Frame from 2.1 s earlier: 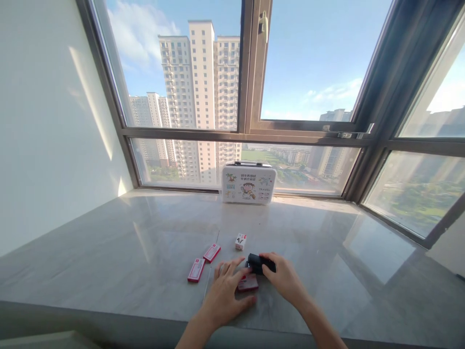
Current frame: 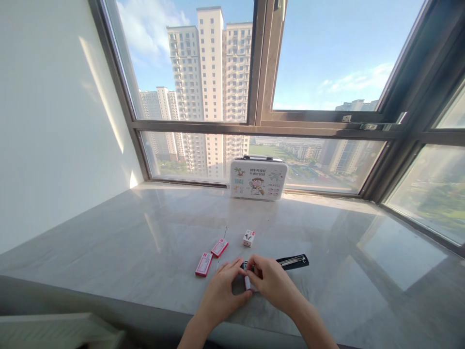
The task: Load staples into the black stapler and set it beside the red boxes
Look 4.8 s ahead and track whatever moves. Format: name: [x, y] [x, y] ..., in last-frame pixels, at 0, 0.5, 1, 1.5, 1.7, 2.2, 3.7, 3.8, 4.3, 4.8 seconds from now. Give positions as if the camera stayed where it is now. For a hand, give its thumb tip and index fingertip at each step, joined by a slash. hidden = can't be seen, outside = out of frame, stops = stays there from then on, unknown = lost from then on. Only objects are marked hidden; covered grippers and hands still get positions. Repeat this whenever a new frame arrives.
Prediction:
black stapler: [272, 265] [272, 265] [269, 266] [258, 264] [257, 263] [260, 262] [261, 259] [250, 258] [212, 258] [212, 258]
red staple box: [251, 283] [267, 282] [263, 284] [265, 285] [265, 285] [218, 268] hidden hidden hidden hidden
red staple box: [219, 247] [219, 247] [219, 247] [219, 247] [219, 247] [220, 248] [240, 244] [231, 243] [198, 244] [198, 243]
small white box: [248, 238] [248, 238] [248, 238] [248, 238] [248, 238] [248, 238] [251, 245] [241, 245] [206, 245] [206, 245]
left hand: [248, 295]/[249, 278] [248, 280]/[244, 293] [257, 281]/[256, 270] [255, 280]/[256, 278] [265, 286]/[265, 281] [220, 268]/[216, 267] [250, 257]/[252, 244] [241, 259]/[243, 246] [201, 257]/[207, 245] [201, 255]/[207, 244]
right hand: [250, 272]/[249, 274] [280, 274]/[284, 294] [300, 270]/[302, 265] [253, 264]/[259, 262] [255, 265]/[260, 264] [259, 261]/[262, 259] [262, 257]/[257, 256] [249, 256]/[245, 254] [211, 258]/[208, 259] [210, 259]/[207, 264]

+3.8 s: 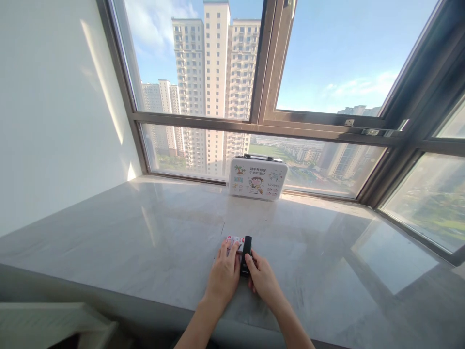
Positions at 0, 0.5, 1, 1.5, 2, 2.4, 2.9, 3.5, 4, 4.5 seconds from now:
black stapler: [246, 256] [209, 254] stops
red staple box: [228, 240] [195, 240] [195, 239] [191, 239] [196, 239] stops
small white box: [238, 242] [203, 241] stops
left hand: [238, 257]/[240, 244] [197, 253]/[204, 241] [198, 250]/[204, 240] [192, 248]/[198, 238] [265, 268]/[260, 249] stops
right hand: [246, 254]/[242, 251] [207, 254]/[204, 255] [207, 254]/[203, 259] [228, 251]/[230, 246] [272, 277]/[273, 257] unknown

